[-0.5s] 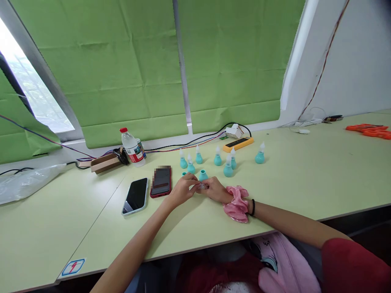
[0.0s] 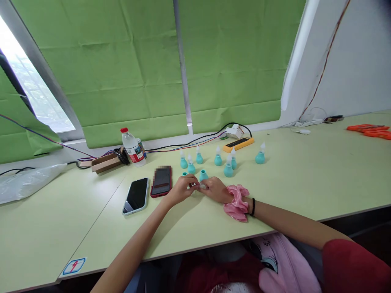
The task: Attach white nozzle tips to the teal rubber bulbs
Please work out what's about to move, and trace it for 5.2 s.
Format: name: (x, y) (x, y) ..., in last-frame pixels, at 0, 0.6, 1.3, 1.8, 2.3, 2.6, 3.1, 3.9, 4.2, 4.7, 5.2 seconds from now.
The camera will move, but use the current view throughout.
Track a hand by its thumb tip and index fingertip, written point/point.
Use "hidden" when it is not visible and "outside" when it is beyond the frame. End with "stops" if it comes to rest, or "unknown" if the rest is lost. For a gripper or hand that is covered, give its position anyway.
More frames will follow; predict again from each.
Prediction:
teal rubber bulb: (228, 171) (228, 171) (228, 171) (228, 171) (228, 171) (228, 171) (225, 169) (207, 190) (208, 190) (209, 182) (210, 183)
white nozzle tip: (229, 160) (229, 160) (229, 160) (229, 160) (229, 160) (224, 161) (219, 163) (200, 188) (198, 185) (202, 178) (201, 179)
left hand: (198, 186)/(201, 188) (197, 187)/(196, 190) (193, 182)/(193, 185) (191, 186)/(194, 185) (201, 190)/(198, 180) (201, 188)/(201, 184) (199, 191)/(197, 186) (200, 182)/(194, 192) (193, 174)/(192, 191) (194, 184)/(194, 181) (200, 183)/(199, 182)
right hand: (197, 188)/(204, 191) (198, 189)/(204, 191) (199, 187)/(200, 187) (200, 189)/(195, 183) (204, 179)/(201, 175) (222, 155)/(222, 149) (218, 165)/(219, 160) (200, 191)/(199, 188) (201, 189)/(200, 187) (202, 183)/(203, 179) (202, 180)/(200, 182)

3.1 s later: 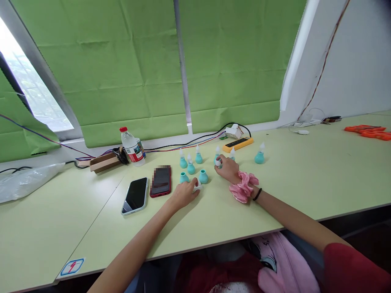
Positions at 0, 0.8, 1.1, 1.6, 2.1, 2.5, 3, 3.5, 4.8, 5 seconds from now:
teal rubber bulb: (225, 168) (207, 190) (208, 189) (209, 182) (210, 182) (208, 187) (208, 182) stops
white nozzle tip: (218, 163) (200, 187) (198, 185) (202, 178) stops
left hand: (198, 190)/(197, 186) (200, 182)/(194, 192) (193, 173)/(191, 190) (193, 183)/(194, 181) (199, 183)/(199, 182) stops
right hand: (217, 165)/(219, 159) (199, 191)/(199, 188) (200, 189)/(200, 187) (202, 183)/(202, 179) (201, 180)/(200, 182) (202, 179)/(200, 184) (201, 180)/(200, 179) stops

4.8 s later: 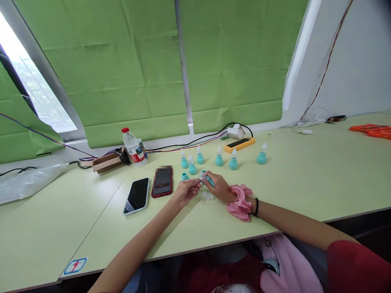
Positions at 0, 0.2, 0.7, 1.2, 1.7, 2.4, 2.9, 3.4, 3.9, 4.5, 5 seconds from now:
teal rubber bulb: (210, 181) (210, 182) (210, 188) (210, 190) (212, 185) (214, 190) (209, 185) (206, 193) (219, 170) (217, 175) (220, 174)
white nozzle tip: (202, 178) (202, 178) (200, 178) (201, 179) (203, 173) (201, 186) (200, 186) (198, 193) (199, 185) hidden hidden
left hand: (200, 180)/(201, 181) (200, 181)/(200, 183) (199, 180)/(197, 184) (200, 178)/(200, 185) (198, 178)/(199, 183) (192, 196)/(194, 198) (194, 186)/(198, 190) (204, 183)/(194, 195) (201, 183)/(199, 182) (209, 194)/(203, 178) (207, 194)/(201, 178)
right hand: (203, 179)/(202, 179) (203, 180)/(202, 179) (202, 177)/(202, 182) (202, 177)/(203, 183) (205, 170)/(204, 180) (205, 194)/(203, 191) (203, 192)/(203, 190) (201, 199)/(201, 200) (214, 166)/(215, 168) (212, 168)/(210, 168) (224, 156)/(226, 150)

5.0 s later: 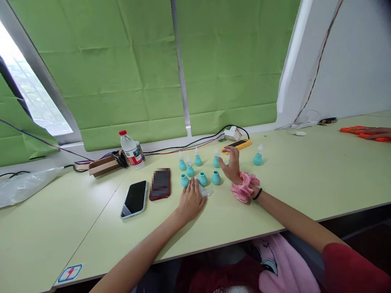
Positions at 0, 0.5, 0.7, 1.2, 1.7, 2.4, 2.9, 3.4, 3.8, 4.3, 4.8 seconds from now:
teal rubber bulb: (230, 163) (230, 161) (231, 161) (216, 177) (207, 201) (207, 191) (210, 185) stops
white nozzle tip: (231, 155) (231, 155) (232, 154) (208, 168) (194, 199) (196, 187) (200, 181) stops
left hand: (205, 196)/(199, 181) (207, 197)/(201, 183) (208, 197)/(202, 181) (201, 192)/(202, 179) (188, 182)/(189, 196) (193, 176)/(188, 191) (197, 186)/(196, 180) (200, 183)/(201, 187) (199, 183)/(200, 186) (197, 184)/(199, 183) (199, 184)/(197, 181)
right hand: (221, 158)/(223, 152) (222, 161)/(231, 152) (232, 166)/(233, 160) (209, 178)/(207, 172) (202, 205)/(196, 200) (201, 193)/(198, 186) (202, 187)/(202, 180) (204, 182)/(202, 184) (204, 183)/(201, 182) stops

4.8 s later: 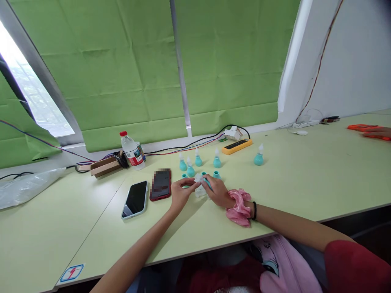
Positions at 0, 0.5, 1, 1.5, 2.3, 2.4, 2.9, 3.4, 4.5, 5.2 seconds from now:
teal rubber bulb: (208, 184) (208, 184) (206, 182) (205, 182) (206, 182) (207, 183) (207, 184) (208, 183) (205, 193) (204, 193)
white nozzle tip: (199, 179) (200, 179) (199, 178) (197, 179) (198, 179) (198, 180) (199, 181) (201, 179) (194, 190) (197, 190)
left hand: (199, 184)/(197, 182) (198, 183)/(200, 184) (198, 181)/(199, 182) (197, 182)/(197, 182) (195, 182)/(194, 185) (196, 182)/(194, 185) (196, 179)/(198, 185) (197, 180)/(199, 183) (196, 188)/(197, 186) (198, 184)/(196, 195)
right hand: (203, 182)/(201, 180) (203, 182)/(201, 182) (202, 182)/(201, 178) (201, 183)/(200, 178) (201, 182)/(199, 180) (201, 181)/(198, 181) (201, 181)/(199, 182) (203, 180)/(200, 181) (200, 195)/(195, 190) (199, 195)/(198, 191)

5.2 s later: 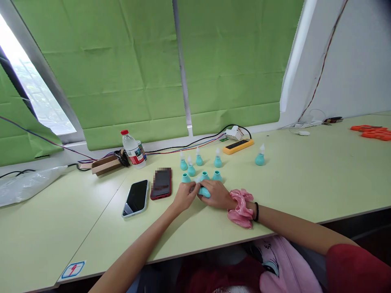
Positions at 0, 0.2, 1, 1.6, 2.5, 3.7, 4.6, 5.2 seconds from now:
teal rubber bulb: (186, 178) (186, 178) (186, 178) (186, 178) (186, 178) hidden (193, 182) (202, 163)
teal rubber bulb: (205, 192) (204, 194) (204, 197) (210, 188) (223, 168) stops
teal rubber bulb with white tip: (260, 159) (260, 159) (260, 159) (260, 159) (260, 159) hidden (226, 163) (229, 160)
left hand: (198, 183)/(197, 194) (199, 185)/(196, 198) (199, 184)/(196, 200) (191, 175)/(190, 189) (207, 194)/(207, 182) (184, 186)/(192, 176) (195, 181)/(199, 174) (204, 167)/(204, 166)
right hand: (200, 195)/(199, 191) (200, 196)/(199, 191) (200, 199)/(198, 198) (203, 190)/(204, 187) (219, 165)/(220, 164) (253, 156)/(263, 145) (217, 177)/(217, 169) (217, 168)/(224, 167)

